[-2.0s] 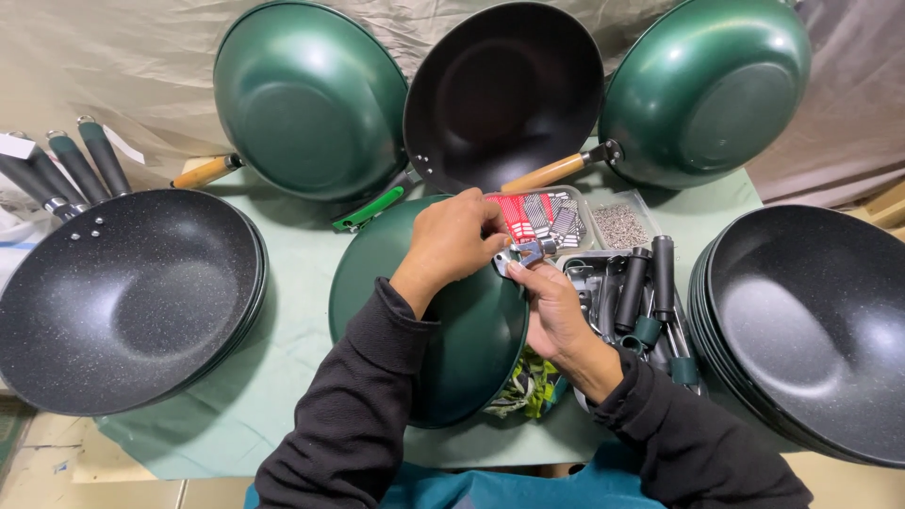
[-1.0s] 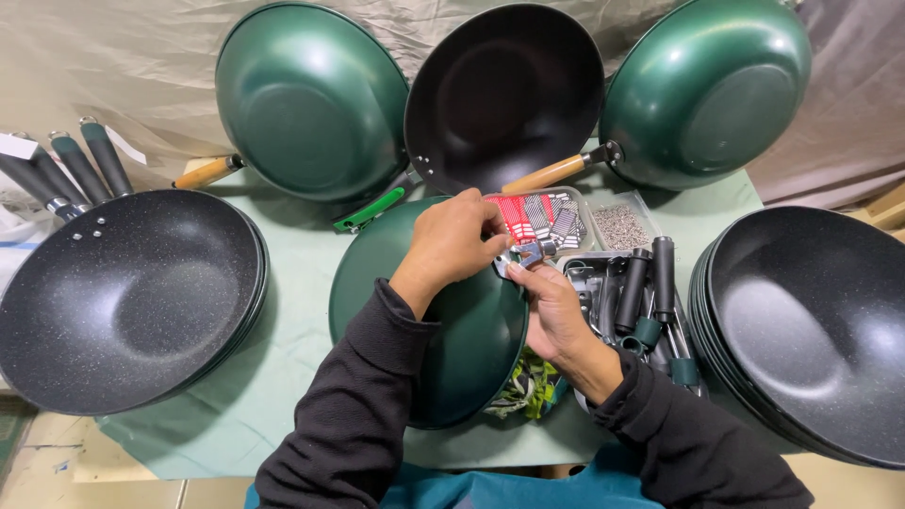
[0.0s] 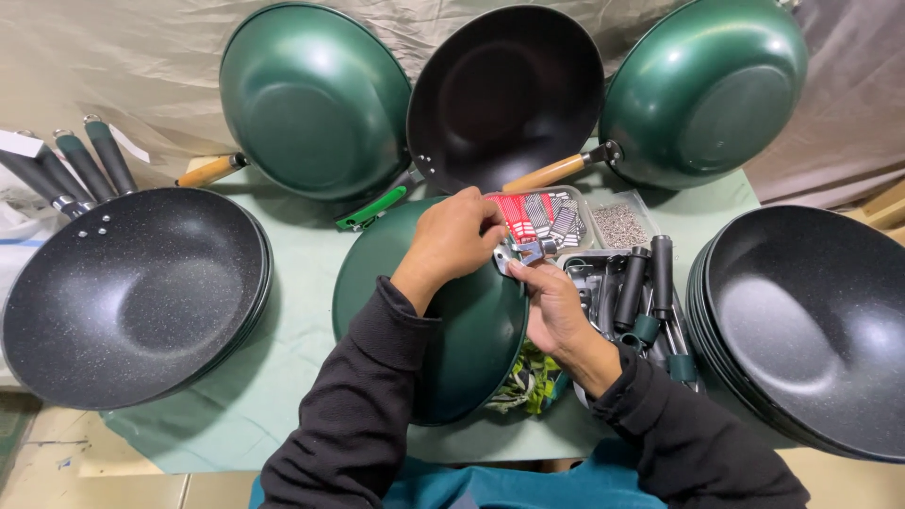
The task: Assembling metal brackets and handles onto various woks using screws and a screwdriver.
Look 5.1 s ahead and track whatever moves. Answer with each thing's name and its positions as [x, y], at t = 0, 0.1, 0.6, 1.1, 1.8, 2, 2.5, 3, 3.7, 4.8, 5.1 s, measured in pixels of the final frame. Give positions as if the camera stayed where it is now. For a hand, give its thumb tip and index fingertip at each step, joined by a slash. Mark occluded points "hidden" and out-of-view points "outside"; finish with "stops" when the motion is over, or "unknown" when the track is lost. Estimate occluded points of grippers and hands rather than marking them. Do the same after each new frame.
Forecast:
small green wok with speckled black interior: [431, 311] [431, 313] [422, 312] [418, 313] [392, 316] [388, 287] [390, 320] [382, 321] stops
chrome handle bracket: [525, 253] [524, 252] [512, 249] [507, 250] [387, 215] [294, 257] [261, 357] [254, 374] stops
left hand: [502, 230]/[496, 233] [501, 238]/[497, 238] [487, 230]/[484, 234] [483, 233]/[479, 234] [361, 209]/[363, 205] [287, 260]/[293, 255] [299, 345]/[284, 332] [286, 354]/[275, 342] [287, 345]/[277, 336] [282, 349]/[278, 348] [278, 347]/[281, 348]
right hand: [510, 260]/[509, 266] [510, 261]/[511, 266] [499, 255]/[497, 259] [497, 255]/[494, 257] [372, 275]/[380, 225] [316, 321]/[296, 277] [302, 383]/[290, 333] [280, 405]/[280, 349] [511, 277]/[511, 276] [516, 259]/[515, 249] [534, 281]/[529, 281]

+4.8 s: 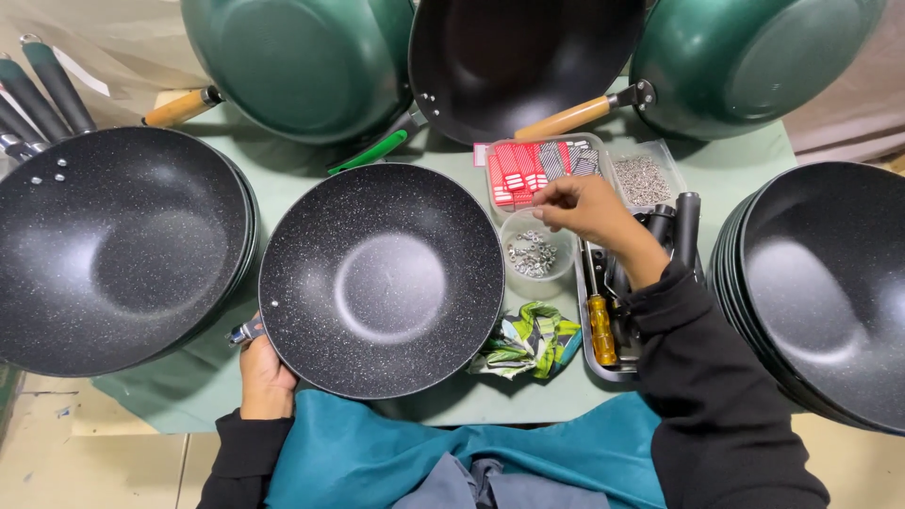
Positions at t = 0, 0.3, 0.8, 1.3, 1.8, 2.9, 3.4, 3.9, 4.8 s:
small silver screw: hidden hidden hidden hidden hidden [396, 260] [251, 330] [264, 320] [284, 304]
left hand: [278, 308]/[272, 307] [273, 306]/[277, 307] [279, 307]/[274, 305] [280, 304]/[275, 308] [280, 308]/[273, 306] [280, 324]/[277, 317] [261, 326]/[258, 321] [253, 329]/[262, 333] [274, 328]/[269, 319]
right hand: [536, 216]/[534, 204] [548, 238]/[543, 237] [535, 238]/[535, 242] [549, 225]/[544, 223] [537, 238]/[536, 242] [401, 262]/[398, 259] [262, 332]/[262, 329] [256, 331]/[258, 334] [288, 308]/[286, 304]

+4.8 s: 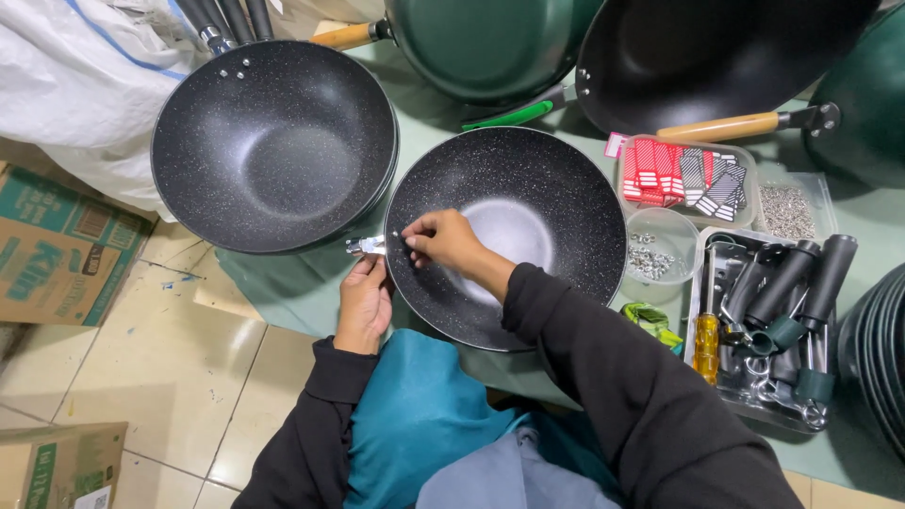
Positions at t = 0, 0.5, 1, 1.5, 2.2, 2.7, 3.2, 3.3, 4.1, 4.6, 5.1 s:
small green wok with speckled black interior: [506, 238] [506, 237] [506, 237] [504, 237] [504, 238] [503, 236] [500, 235] [499, 232] [594, 183] [589, 206] [584, 209]
chrome handle bracket: [366, 246] [367, 244] [366, 244] [365, 245] [365, 245] [366, 246] [358, 235] [357, 225] [723, 80] [722, 159] [713, 171]
left hand: [385, 256]/[382, 247] [391, 256]/[388, 247] [393, 254]/[390, 246] [391, 257]/[383, 258] [393, 258]/[386, 251] [399, 254]/[394, 253] [394, 244]/[390, 247] [388, 236]/[385, 239] [681, 84]/[679, 74] [696, 150]/[691, 143] [693, 147]/[692, 145]
right hand: [407, 241]/[404, 237] [404, 247]/[403, 243] [404, 251]/[405, 247] [386, 293]/[403, 249] [409, 305]/[407, 247] [415, 299]/[407, 248] [413, 297]/[404, 243] [418, 292]/[404, 236] [647, 164]/[656, 131] [686, 189]/[683, 189] [682, 196]/[687, 211]

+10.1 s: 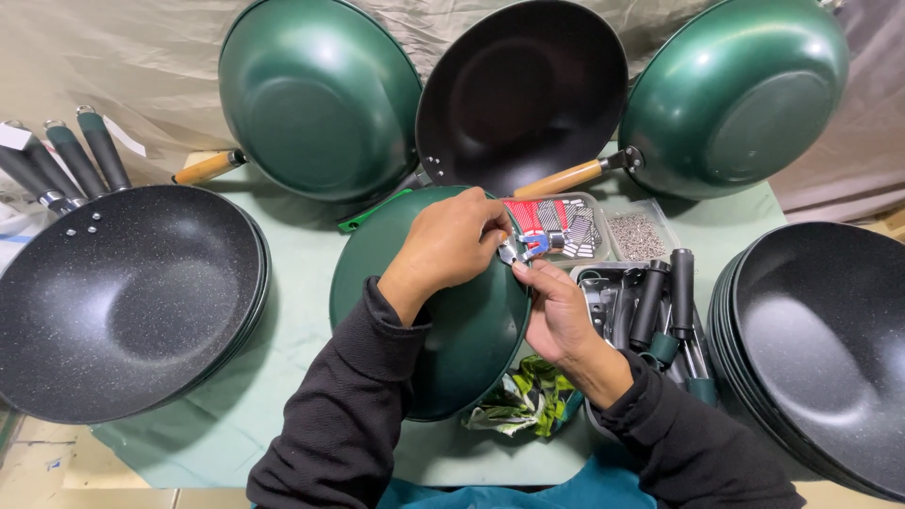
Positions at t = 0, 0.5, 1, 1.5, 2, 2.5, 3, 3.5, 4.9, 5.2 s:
small green wok with speckled black interior: [433, 305] [433, 304] [433, 304] [433, 303] [433, 304] [433, 306] [434, 307] [434, 307] [413, 309] [394, 313]
chrome handle bracket: [529, 245] [528, 245] [528, 245] [528, 244] [528, 245] [529, 247] [529, 248] [530, 248] [508, 238] [482, 229]
left hand: [500, 234]/[498, 238] [501, 239]/[498, 240] [503, 237]/[500, 238] [502, 231]/[499, 234] [499, 234]/[500, 239] [502, 238]/[500, 238] [506, 242]/[502, 242] [507, 238]/[504, 237] [476, 227]/[476, 229] [450, 227]/[448, 224]
right hand: [520, 268]/[525, 277] [519, 269]/[526, 277] [520, 268]/[525, 275] [520, 268]/[526, 275] [518, 268]/[527, 277] [520, 270]/[527, 279] [519, 270]/[526, 278] [521, 271]/[530, 281] [470, 287]/[479, 261] [442, 294]/[451, 259]

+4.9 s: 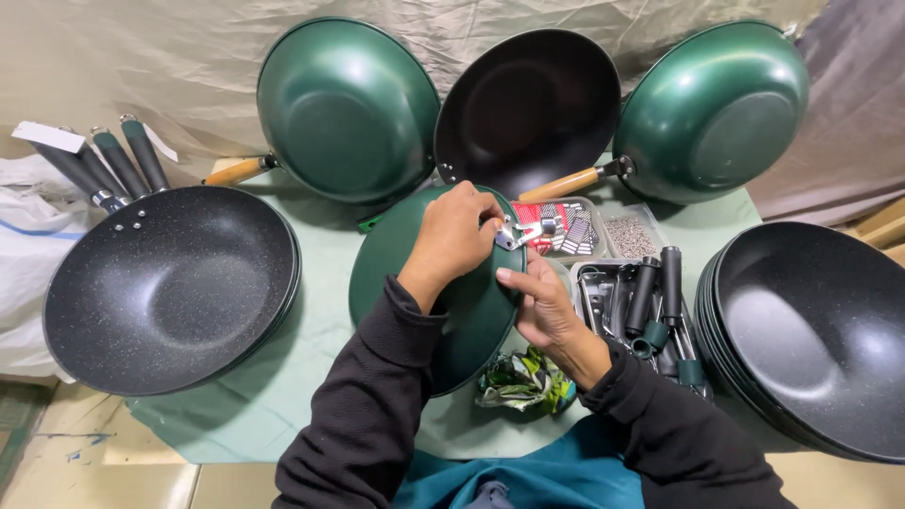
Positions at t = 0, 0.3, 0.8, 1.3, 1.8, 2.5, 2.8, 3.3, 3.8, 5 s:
small green wok with speckled black interior: [441, 293] [428, 293] [420, 285] [398, 307] [401, 306] [400, 309] [402, 309] [401, 307] [405, 306] [409, 308]
chrome handle bracket: [523, 232] [504, 222] [328, 269] [277, 354] [282, 367] [283, 375] stops
small silver screw: hidden hidden hidden hidden hidden hidden hidden [417, 284] [320, 362] [321, 370]
left hand: [496, 222]/[495, 223] [475, 220]/[475, 217] [333, 286]/[325, 281] [308, 356]/[302, 354] [310, 368]/[303, 359] [319, 372]/[308, 367] [321, 371]/[311, 374] [322, 369]/[311, 370] [317, 373]/[314, 374] [317, 374]/[312, 377]
right hand: [493, 272]/[499, 251] [471, 275]/[477, 247] [358, 329]/[343, 297] [332, 387]/[313, 352] [392, 330]/[387, 325] [540, 287]/[540, 289] [532, 287]/[535, 286] [424, 292]/[413, 280] [322, 366]/[320, 359] [321, 369]/[324, 369]

